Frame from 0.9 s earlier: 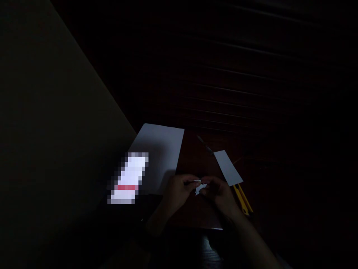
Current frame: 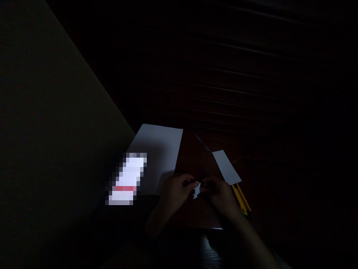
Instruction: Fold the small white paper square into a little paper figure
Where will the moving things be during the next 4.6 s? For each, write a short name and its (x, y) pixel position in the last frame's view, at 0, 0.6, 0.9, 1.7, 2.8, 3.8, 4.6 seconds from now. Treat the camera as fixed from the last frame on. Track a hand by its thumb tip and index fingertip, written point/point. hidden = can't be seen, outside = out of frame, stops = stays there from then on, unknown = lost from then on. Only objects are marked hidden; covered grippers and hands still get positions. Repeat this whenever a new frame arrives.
dark pen: (204, 144) (204, 144) (204, 144) (190, 146) (225, 185) (220, 185) (219, 184)
left hand: (196, 182)/(197, 180) (191, 179)/(193, 178) (195, 183)/(191, 179) (188, 173)/(190, 170) (196, 181)/(199, 181) (191, 199)/(201, 190) (198, 199)/(203, 189)
right hand: (205, 188)/(203, 182) (207, 185)/(206, 178) (212, 174)/(210, 175) (196, 146)/(196, 148) (212, 179)/(208, 175) (206, 179)/(208, 183) (205, 179)/(207, 185)

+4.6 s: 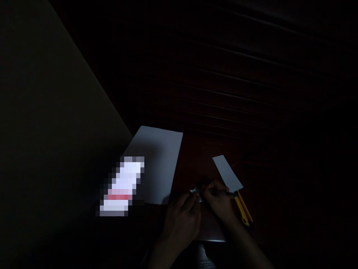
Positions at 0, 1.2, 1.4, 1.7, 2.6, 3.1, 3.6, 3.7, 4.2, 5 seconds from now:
left hand: (198, 209)/(203, 198) (198, 209)/(203, 199) (198, 209)/(203, 198) (198, 208)/(202, 198) (198, 209)/(202, 198) (197, 209)/(202, 198) (197, 210)/(201, 203) (197, 210)/(201, 204) (198, 210)/(201, 207) (198, 210)/(201, 208)

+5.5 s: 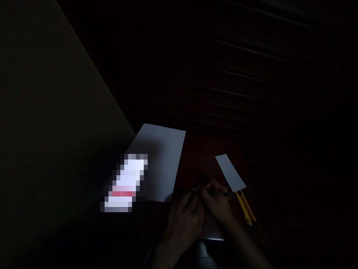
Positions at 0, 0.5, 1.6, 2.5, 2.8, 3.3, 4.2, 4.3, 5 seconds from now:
dark pen: (218, 193) (218, 193) (221, 180) (218, 206) stops
left hand: (200, 209)/(203, 205) (198, 209)/(202, 204) (196, 206)/(203, 195) (190, 195)/(189, 201) (178, 197)/(176, 204) (181, 200)/(178, 207) (190, 209)/(188, 210) (189, 209)/(189, 209) (189, 210)/(187, 213)
right hand: (204, 187)/(206, 192) (204, 186)/(207, 192) (220, 189)/(209, 179) (205, 218)/(202, 197) (200, 218)/(199, 197) (200, 219)/(197, 200) (200, 222)/(197, 209) (200, 222)/(197, 208) (198, 224)/(196, 207)

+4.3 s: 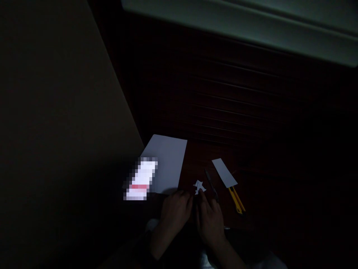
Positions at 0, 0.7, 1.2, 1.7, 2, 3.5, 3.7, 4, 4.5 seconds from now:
small white folded paper figure: (199, 187) (200, 188) (199, 185) (197, 184) (198, 182) (196, 176) (196, 176) (195, 173) (197, 171)
left hand: (191, 197)/(191, 199) (191, 199)/(190, 203) (191, 201)/(188, 206) (190, 203)/(186, 209) stops
right hand: (200, 210)/(197, 200) (199, 213)/(197, 199) (206, 200)/(203, 199) (202, 186)/(199, 196) (201, 189)/(200, 195) (199, 187)/(200, 197) (199, 188)/(201, 198) (197, 180)/(197, 185) (195, 179)/(196, 182)

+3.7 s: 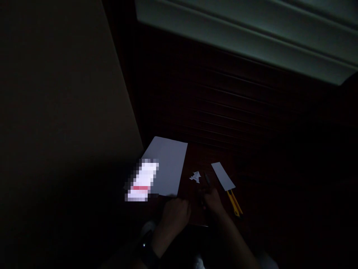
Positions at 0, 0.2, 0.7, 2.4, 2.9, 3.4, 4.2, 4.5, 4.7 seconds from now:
small white folded paper figure: (196, 177) (196, 176) (198, 174) (200, 172) (197, 168) (198, 160) (197, 157) (193, 170) (192, 175)
left hand: (190, 205)/(186, 211) (190, 205)/(187, 211) (190, 205)/(186, 211) (190, 205)/(186, 211) (189, 206)/(186, 212) (188, 205)/(186, 212) (188, 203)/(186, 209) (188, 179)/(191, 177) (192, 182)/(194, 181)
right hand: (199, 191)/(201, 201) (197, 183)/(196, 188) (195, 182)/(196, 185) (198, 176)/(197, 179) (202, 173)/(203, 172) (204, 163)/(204, 162) (196, 159)/(202, 161) (195, 177)/(198, 173) (196, 185)/(197, 178)

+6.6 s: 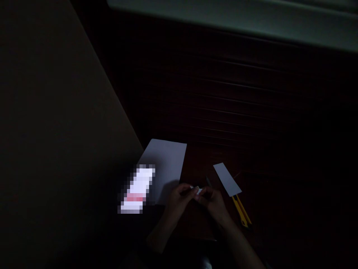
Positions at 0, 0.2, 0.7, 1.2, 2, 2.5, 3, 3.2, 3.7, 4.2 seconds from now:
left hand: (197, 189)/(196, 190) (200, 193)/(198, 192) (202, 195)/(201, 195) (201, 191)/(199, 190) (198, 192)/(198, 183) (197, 191)/(201, 191) (201, 194)/(200, 184) (197, 190)/(198, 184) (193, 187)/(196, 185) (198, 191)/(199, 188)
right hand: (196, 196)/(198, 195) (195, 200)/(198, 187) (199, 201)/(200, 187) (200, 196)/(198, 184) (201, 191)/(195, 186) (199, 194)/(196, 195) (204, 193)/(202, 190) (201, 190)/(201, 190) (198, 191)/(199, 191) (202, 192)/(199, 192)

